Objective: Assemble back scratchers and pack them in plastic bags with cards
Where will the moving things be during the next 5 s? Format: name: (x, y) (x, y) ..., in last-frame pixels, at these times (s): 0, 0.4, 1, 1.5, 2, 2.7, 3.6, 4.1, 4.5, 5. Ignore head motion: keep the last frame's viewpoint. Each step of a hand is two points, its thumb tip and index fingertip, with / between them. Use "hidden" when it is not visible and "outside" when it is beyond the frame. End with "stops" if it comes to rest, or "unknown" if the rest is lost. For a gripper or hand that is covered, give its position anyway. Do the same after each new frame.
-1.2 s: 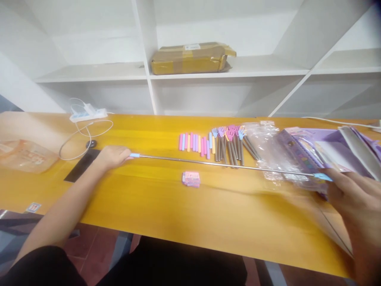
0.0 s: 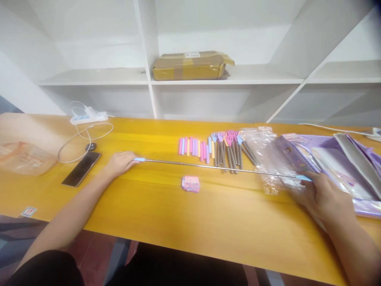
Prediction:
blue telescopic back scratcher: (215, 168) (212, 164) (213, 154) (204, 155) (194, 168) (192, 174) (195, 163) (217, 159) (231, 159) (215, 159)
left hand: (138, 161)/(136, 160) (132, 159)/(131, 158) (140, 154)/(138, 152) (173, 159)/(170, 158) (183, 173)/(183, 170) (182, 176)/(183, 172) (178, 164)/(177, 163) (139, 155)/(128, 155) (136, 151)/(127, 151) (139, 154)/(137, 153)
right hand: (299, 183)/(297, 173) (311, 179)/(302, 170) (302, 162)/(294, 152) (250, 158)/(241, 151) (222, 172)/(210, 168) (215, 176)/(211, 177) (232, 163)/(223, 162) unknown

